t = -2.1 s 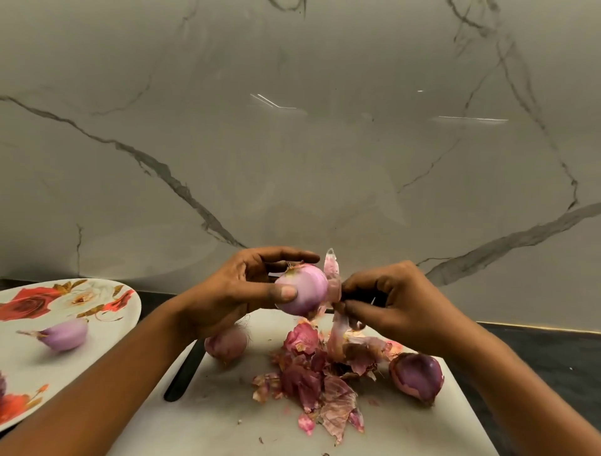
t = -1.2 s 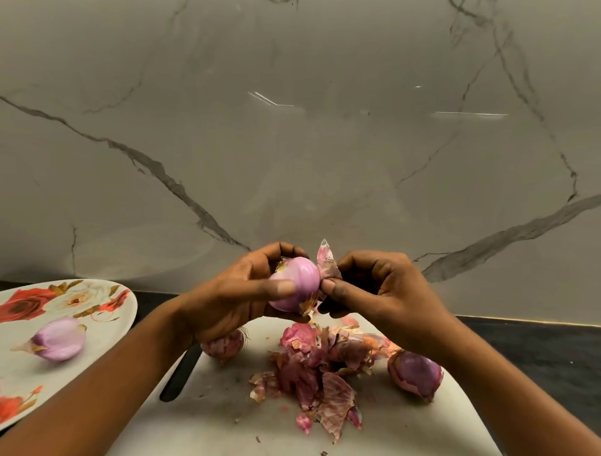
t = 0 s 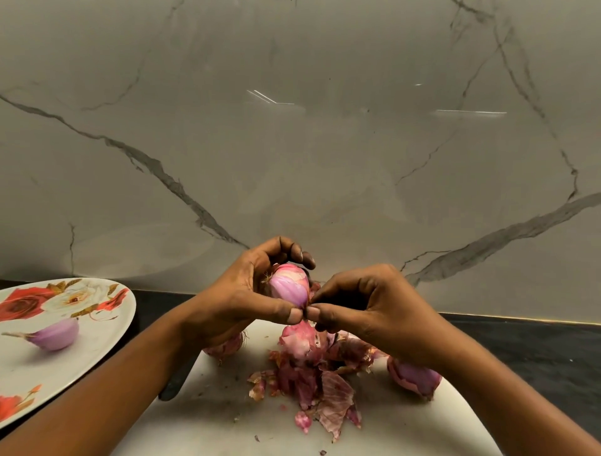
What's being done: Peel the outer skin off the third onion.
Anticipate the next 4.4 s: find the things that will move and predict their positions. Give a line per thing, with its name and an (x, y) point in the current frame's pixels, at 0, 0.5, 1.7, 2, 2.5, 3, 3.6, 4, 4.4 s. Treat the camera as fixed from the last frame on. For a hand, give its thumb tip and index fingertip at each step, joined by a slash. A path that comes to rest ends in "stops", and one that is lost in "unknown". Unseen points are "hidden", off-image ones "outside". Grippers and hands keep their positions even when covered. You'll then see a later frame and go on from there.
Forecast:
small purple onion: (288, 286) (289, 286) (319, 262) (316, 254) (315, 255) (317, 268) (314, 270) (314, 277) (315, 281)
left hand: (300, 316)/(306, 262) (298, 318)/(307, 261) (311, 266)/(320, 251) (309, 266)/(310, 242) (303, 268)/(309, 242) (308, 271)/(322, 252) (303, 269)/(316, 254) (310, 271)/(321, 263) (311, 274)/(320, 266)
right hand: (318, 315)/(311, 306) (325, 301)/(326, 297) (326, 285)/(331, 225) (329, 278)/(332, 262) (336, 268)/(332, 261) (349, 257)/(356, 263) (340, 277)/(338, 258) (331, 287)/(328, 260) (333, 281)/(327, 260)

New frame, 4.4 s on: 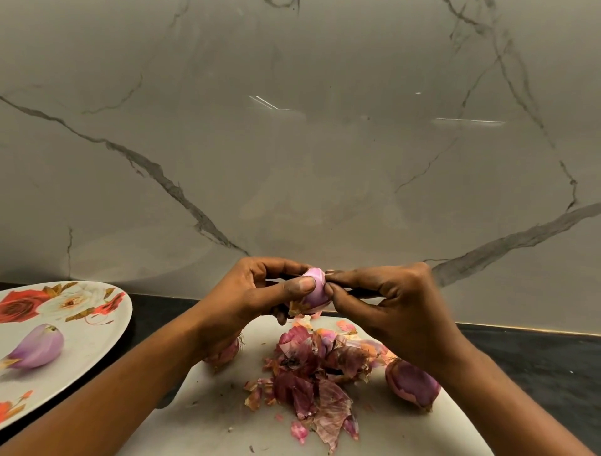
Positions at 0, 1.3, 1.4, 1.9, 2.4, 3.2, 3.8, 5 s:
left hand: (309, 281)/(319, 273) (307, 296)/(316, 259) (306, 297)/(317, 259) (309, 288)/(314, 263) (309, 287)/(314, 269) (305, 297)/(311, 257) (307, 298)/(318, 269) (305, 267)/(317, 264)
right hand: (332, 289)/(325, 267) (340, 269)/(336, 260) (329, 286)/(324, 260) (323, 292)/(318, 259) (334, 279)/(324, 261) (354, 274)/(343, 264) (340, 280)/(331, 270) (321, 300)/(323, 260)

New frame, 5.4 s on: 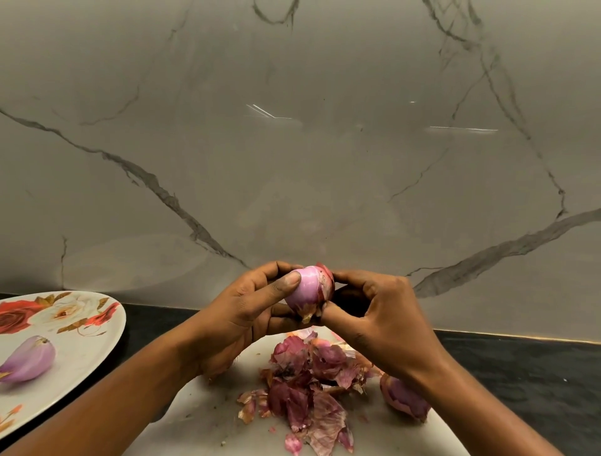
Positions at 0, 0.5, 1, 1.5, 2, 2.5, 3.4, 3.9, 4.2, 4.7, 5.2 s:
small purple onion: (309, 289) (305, 282) (307, 282) (302, 279) (298, 287) (291, 288) (296, 289) (292, 309) (296, 290) (297, 289) (301, 294)
left hand: (296, 279)/(309, 279) (292, 271)/(306, 276) (289, 268)/(313, 273) (284, 259)/(312, 275) (304, 283)/(317, 293) (292, 286)/(312, 289) (298, 279)/(316, 290) (287, 288)/(320, 298) (290, 280)/(310, 277) (298, 288)/(300, 270) (308, 300)/(304, 272)
right hand: (322, 304)/(317, 277) (312, 307)/(322, 299) (328, 292)/(324, 297) (322, 294)/(331, 300) (330, 290)/(321, 303) (337, 280)/(340, 272) (335, 300)/(328, 282) (348, 307)/(336, 307) (341, 320)/(324, 320) (311, 316)/(316, 263) (324, 288)/(326, 285)

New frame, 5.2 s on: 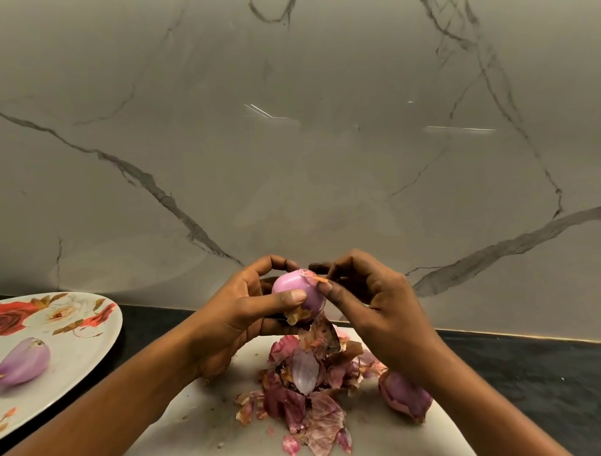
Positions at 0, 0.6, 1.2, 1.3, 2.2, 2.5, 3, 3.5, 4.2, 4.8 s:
small purple onion: (299, 294) (302, 295) (302, 310) (304, 316) (296, 304) (296, 304) (299, 300) (290, 282) (285, 288) (285, 294)
left hand: (305, 300)/(302, 272) (299, 325)/(304, 271) (296, 342)/(313, 275) (300, 348)/(319, 283) (305, 338)/(312, 255) (306, 339)/(314, 254) (310, 336)/(313, 257) (302, 285)/(306, 265) (297, 287)/(282, 276) (312, 300)/(270, 282)
right hand: (322, 288)/(323, 285) (351, 255)/(343, 250) (325, 291)/(317, 288) (326, 287)/(318, 291) (317, 296)/(316, 278) (321, 295)/(316, 286) (326, 282)/(323, 295) (332, 288)/(330, 282) (305, 312)/(304, 310) (306, 321)/(303, 329)

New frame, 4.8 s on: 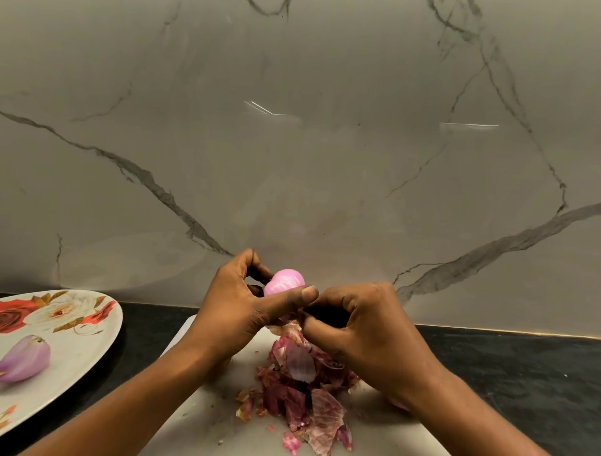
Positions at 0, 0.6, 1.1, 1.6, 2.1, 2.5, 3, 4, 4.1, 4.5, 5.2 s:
small purple onion: (285, 291) (287, 295) (287, 297) (288, 297) (290, 295) (289, 291) (296, 277) (297, 274) (297, 271) (297, 265) (303, 271)
left hand: (312, 297)/(269, 279) (318, 298)/(272, 283) (317, 296)/(273, 285) (313, 295)/(276, 284) (312, 283)/(276, 280) (300, 275)/(279, 273) (291, 268)/(298, 261) (289, 267)/(301, 262) (280, 259)/(301, 263) (280, 260)/(297, 250) (295, 274)/(294, 249)
right hand: (306, 318)/(303, 326) (306, 323)/(305, 333) (306, 321)/(303, 332) (311, 319)/(304, 315) (304, 311)/(302, 315) (310, 301)/(310, 305) (321, 299)/(314, 280) (322, 292)/(318, 289) (322, 287)/(319, 284) (319, 288)/(320, 265) (334, 272)/(323, 270)

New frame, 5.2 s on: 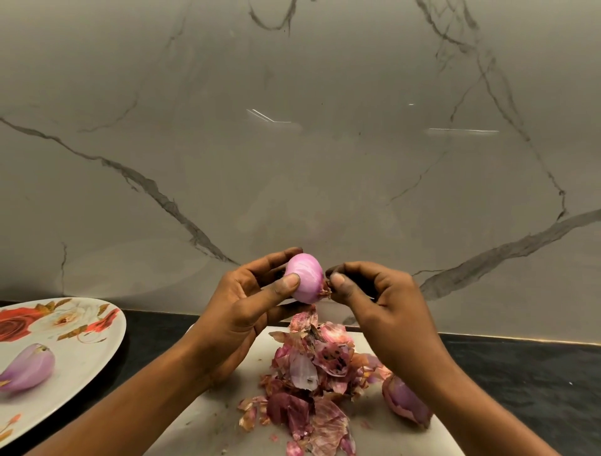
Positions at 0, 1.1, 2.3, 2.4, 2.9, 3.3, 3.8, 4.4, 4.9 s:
small purple onion: (305, 278) (306, 284) (297, 280) (296, 279) (294, 280) (296, 278) (286, 268) (288, 281) (290, 289)
left hand: (297, 281)/(297, 256) (291, 281)/(306, 260) (294, 301)/(298, 248) (298, 300)/(298, 246) (301, 305)/(300, 246) (301, 294)/(299, 245) (281, 280)/(283, 239) (280, 308)/(290, 249) (309, 301)/(310, 261)
right hand: (336, 279)/(325, 277) (326, 297)/(324, 307) (333, 299)/(323, 300) (333, 296)/(323, 298) (326, 297)/(320, 287) (327, 297)/(320, 290) (329, 298)/(324, 288) (317, 300)/(303, 306) (318, 308)/(312, 295)

